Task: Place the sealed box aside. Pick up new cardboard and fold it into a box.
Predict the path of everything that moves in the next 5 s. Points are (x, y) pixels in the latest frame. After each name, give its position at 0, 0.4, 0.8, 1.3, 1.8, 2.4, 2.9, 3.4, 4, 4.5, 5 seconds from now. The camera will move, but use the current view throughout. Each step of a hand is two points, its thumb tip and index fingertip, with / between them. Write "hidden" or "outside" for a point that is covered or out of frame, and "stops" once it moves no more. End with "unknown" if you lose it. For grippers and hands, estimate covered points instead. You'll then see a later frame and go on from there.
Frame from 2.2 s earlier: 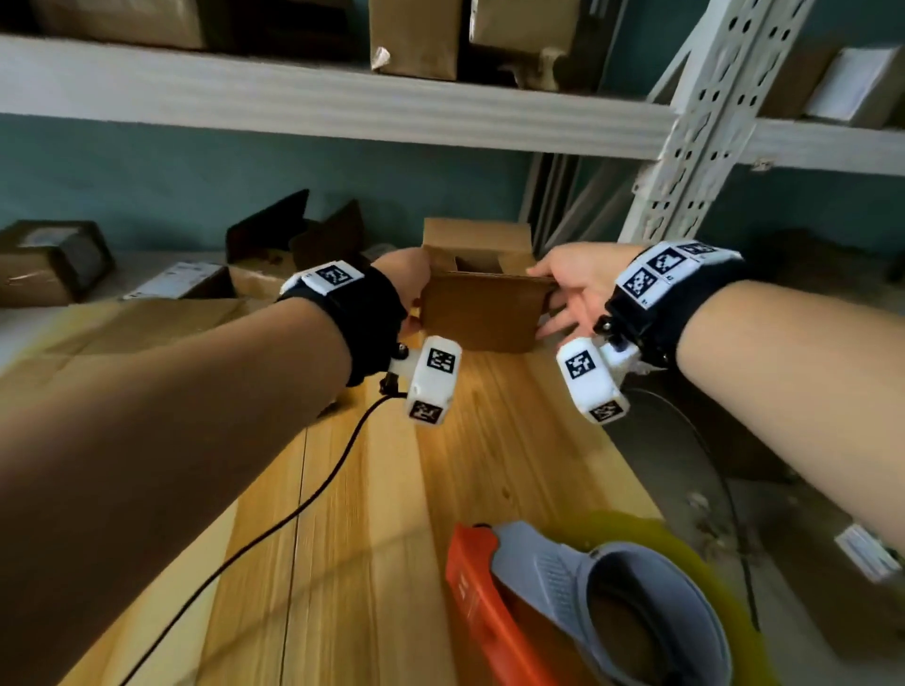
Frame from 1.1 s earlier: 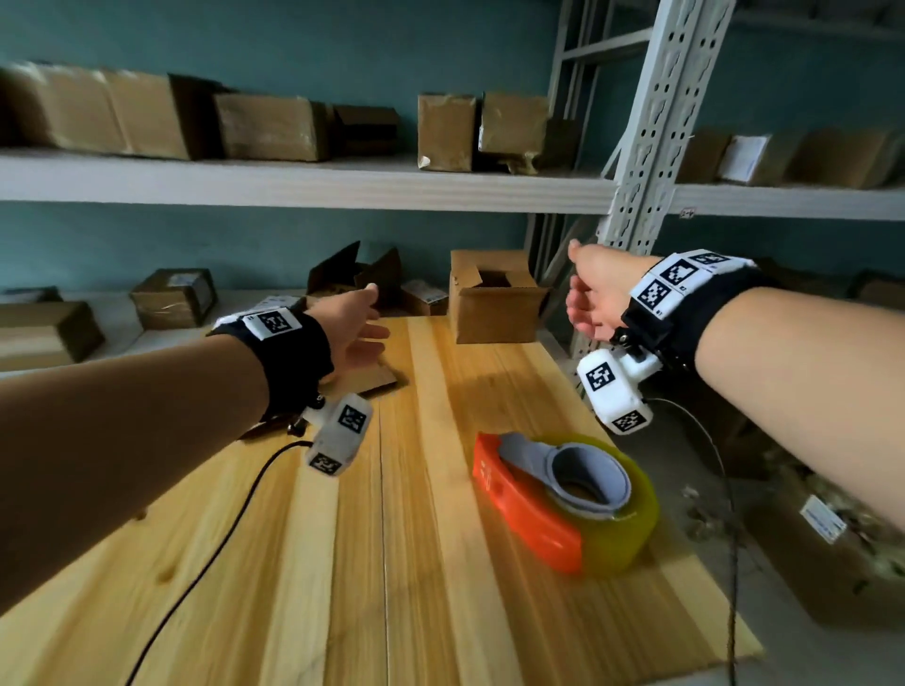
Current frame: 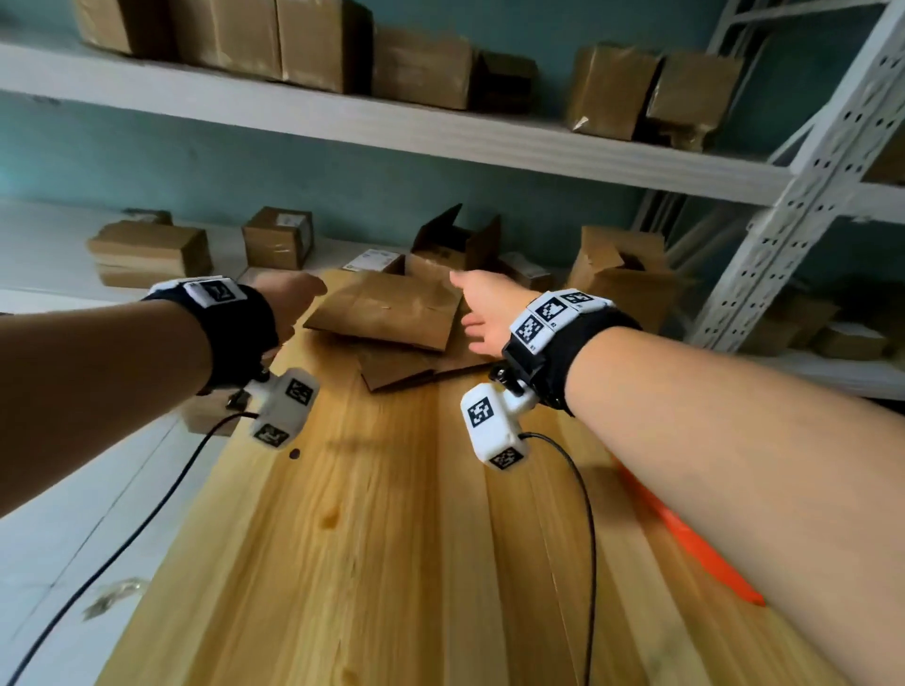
foldable cardboard carton with black marks: (387, 310) (403, 319) (471, 380) (448, 411) (459, 383) (455, 372) (461, 386) (493, 325) (482, 393) (480, 409) (489, 412)
flattened brown cardboard carton: (413, 365) (409, 368) (469, 422) (454, 472) (487, 476) stops
right hand: (444, 278)/(461, 302) (439, 299)/(456, 317) (510, 350)/(513, 353) (500, 430)/(505, 410) (557, 409)/(543, 400) (545, 433)/(552, 396) (543, 392)/(540, 370) (535, 410)/(574, 340) (497, 420)/(550, 364) (513, 420)/(543, 386) (534, 420)/(558, 375)

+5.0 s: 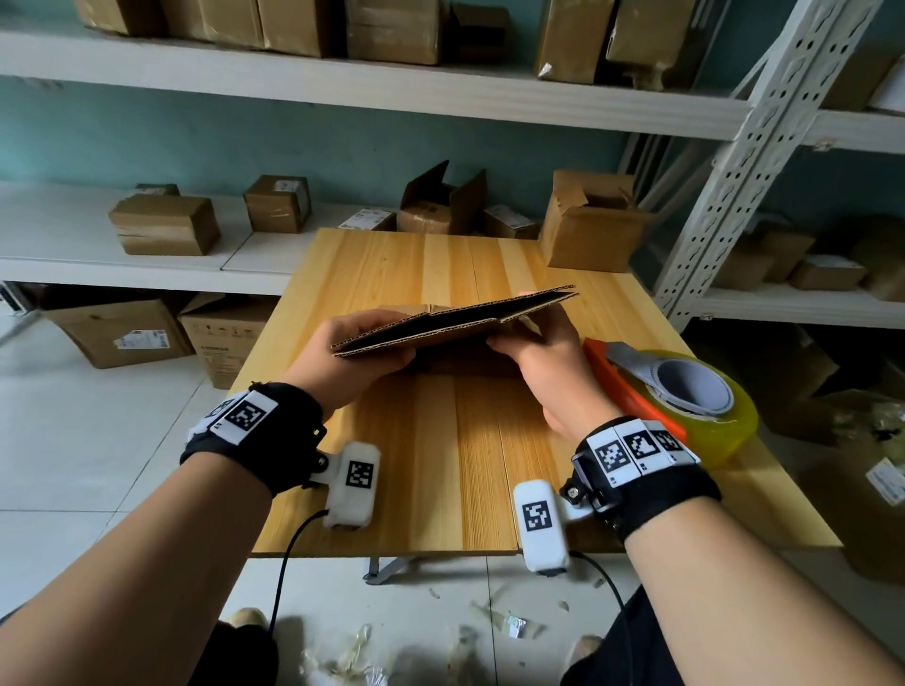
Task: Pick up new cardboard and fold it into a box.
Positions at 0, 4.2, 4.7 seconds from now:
foldable cardboard carton with black marks: (452, 327) (452, 296) (454, 299)
left hand: (411, 354)/(415, 324) (389, 224)/(399, 250) (375, 218)/(412, 248)
right hand: (491, 332)/(512, 295) (514, 335)/(497, 292) (530, 290)/(517, 274)

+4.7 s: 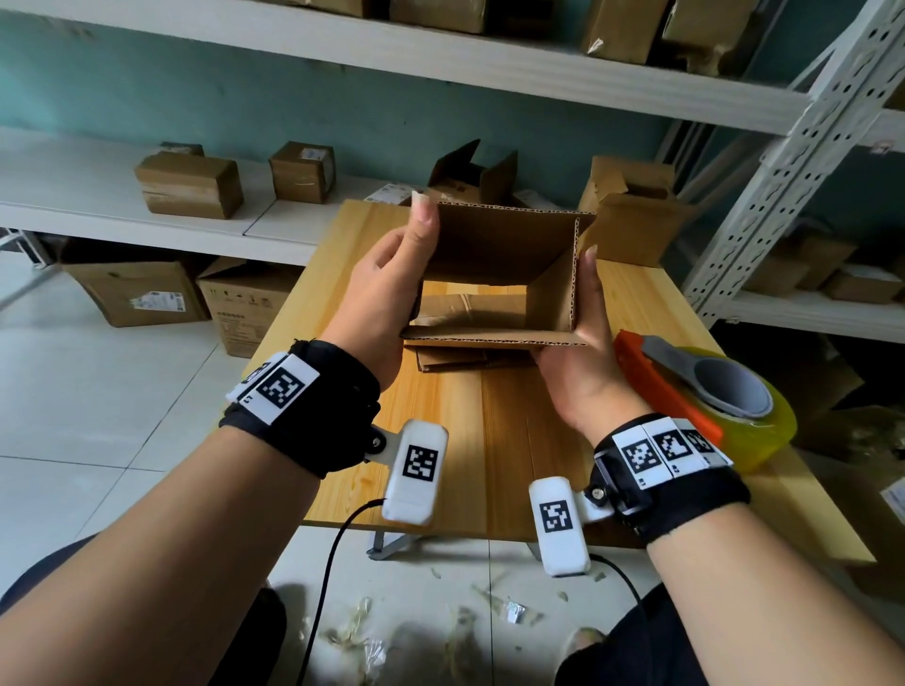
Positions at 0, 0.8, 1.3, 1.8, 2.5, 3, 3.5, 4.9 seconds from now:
foldable cardboard carton with black marks: (495, 277) (499, 275) (493, 279) (487, 291) (486, 289) (482, 291) (480, 287) (468, 325)
left hand: (430, 181)/(454, 221) (446, 248)/(461, 265) (440, 249)/(448, 266) (440, 256)/(440, 256) (429, 263)/(435, 223) (418, 223)/(438, 233) (434, 240)/(424, 220) (445, 242)/(440, 275)
right hand: (573, 274)/(562, 256) (574, 270)/(561, 262) (555, 256)/(519, 266) (532, 279)/(518, 280) (535, 275)/(515, 279) (540, 275)/(517, 276) (582, 242)/(550, 255) (525, 253)/(500, 268)

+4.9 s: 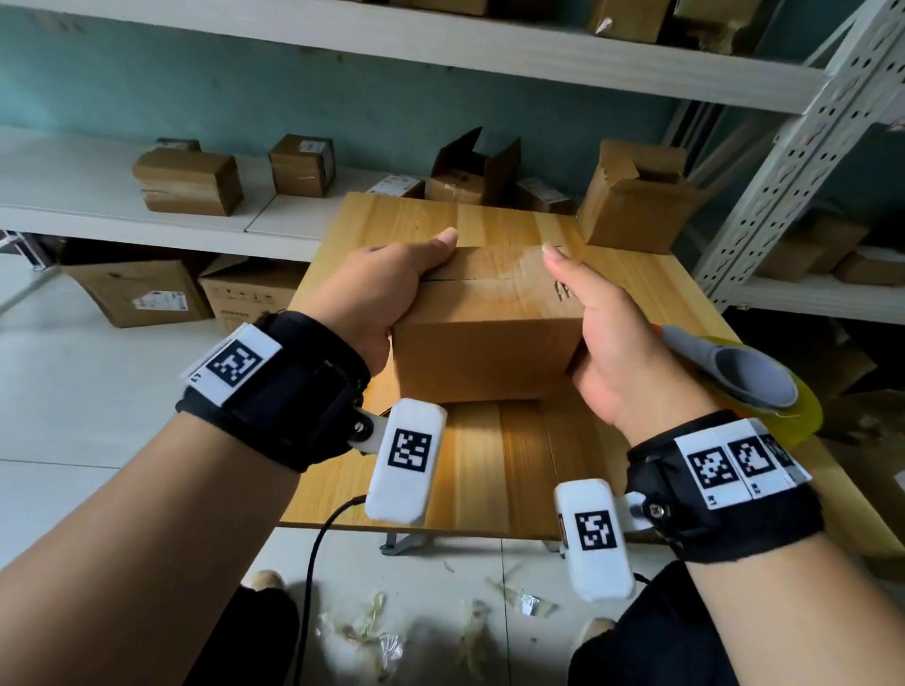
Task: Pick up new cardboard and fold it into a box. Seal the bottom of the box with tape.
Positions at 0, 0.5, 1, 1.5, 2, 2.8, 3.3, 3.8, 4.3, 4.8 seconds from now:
foldable cardboard carton with black marks: (488, 321) (491, 344) (488, 345) (500, 351) (500, 354) (504, 341) (585, 330) stops
orange tape dispenser with tape roll: (744, 385) (744, 385) (744, 385) (744, 385) (744, 385) (744, 385) (744, 385) (744, 385) (725, 399) (695, 371)
left hand: (460, 235)/(453, 269) (455, 256)/(445, 297) (444, 249)/(441, 294) (448, 265)/(443, 283) (461, 263)/(451, 267) (445, 251)/(429, 251) (579, 285)/(551, 313) (618, 323)/(625, 336) (587, 329)/(593, 346) (583, 320)/(565, 341)
right hand: (543, 244)/(515, 260) (535, 253)/(517, 272) (562, 253)/(516, 274) (561, 262)/(529, 302) (529, 286)/(514, 272) (534, 265)/(529, 260) (567, 222)/(560, 227) (685, 285)/(674, 286) (653, 371)/(694, 354) (667, 343)/(676, 305)

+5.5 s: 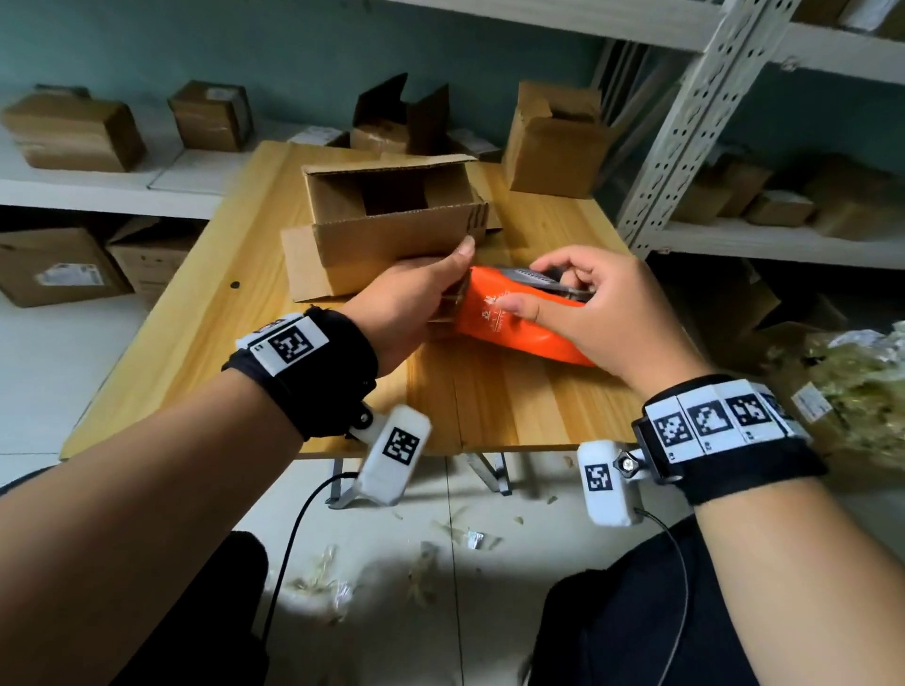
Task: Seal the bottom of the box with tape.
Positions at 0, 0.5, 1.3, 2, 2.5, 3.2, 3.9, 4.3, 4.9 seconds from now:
orange tape dispenser with tape roll: (542, 314) (548, 315) (582, 324) (627, 327) (623, 324) (633, 343) (625, 346) (621, 346) (593, 303)
strip of clear tape: hidden hidden (487, 299) (477, 277) (478, 270) (478, 273) (468, 278) (464, 281) (488, 269)
left hand: (476, 243)/(488, 275) (475, 287)/(485, 293) (480, 276)/(481, 288) (415, 235)/(417, 244) (411, 226)/(416, 233) (404, 226)/(411, 231) (398, 229)/(405, 236) (394, 229)/(402, 239) (459, 257)/(462, 266)
right hand: (510, 293)/(531, 273) (530, 288)/(543, 269) (558, 324)/(566, 285) (602, 327)/(619, 285) (613, 329)/(617, 292) (621, 350)/(624, 308) (626, 362)/(621, 307) (603, 359)/(617, 304) (557, 289)/(608, 281)

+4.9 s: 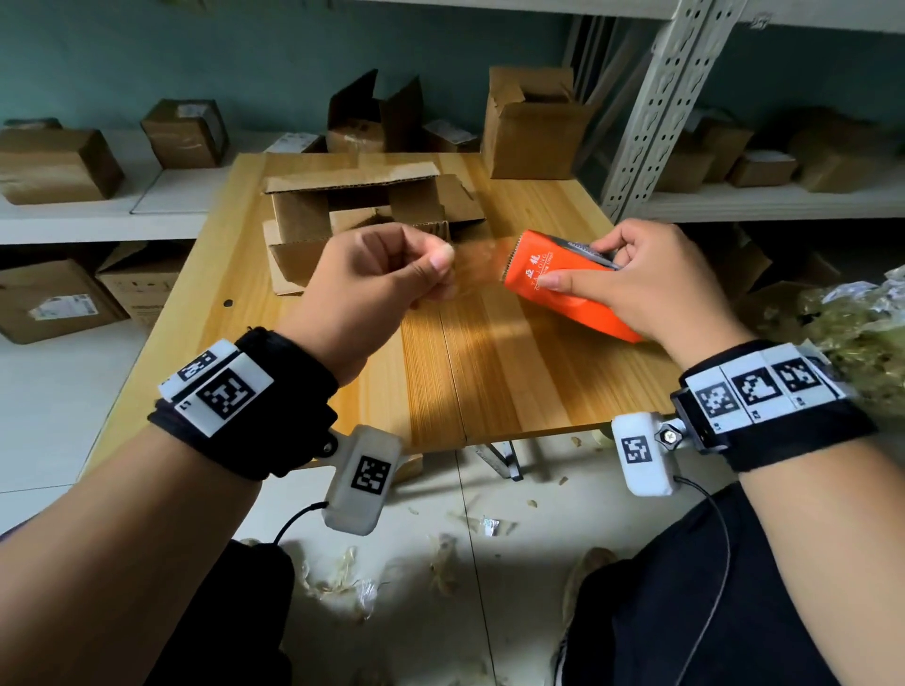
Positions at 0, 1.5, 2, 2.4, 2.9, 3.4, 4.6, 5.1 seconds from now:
orange tape dispenser with tape roll: (580, 286) (641, 283) stops
strip of clear tape: (474, 263) (430, 274) (436, 270) (433, 261) (431, 272) (434, 238) (435, 251) (443, 264)
left hand: (443, 255)/(447, 263) (405, 225)/(408, 235) (410, 230)/(413, 236) (396, 220)/(399, 223) (341, 230)/(366, 225) (337, 218)/(370, 206) (412, 259)/(411, 221) (410, 264)/(415, 229)
right hand: (543, 275)/(594, 262) (477, 266)/(441, 266) (483, 269)/(470, 275) (494, 276)/(488, 269) (469, 268)/(497, 268) (493, 236)/(518, 234) (450, 256)/(467, 255) (455, 281)/(479, 287)

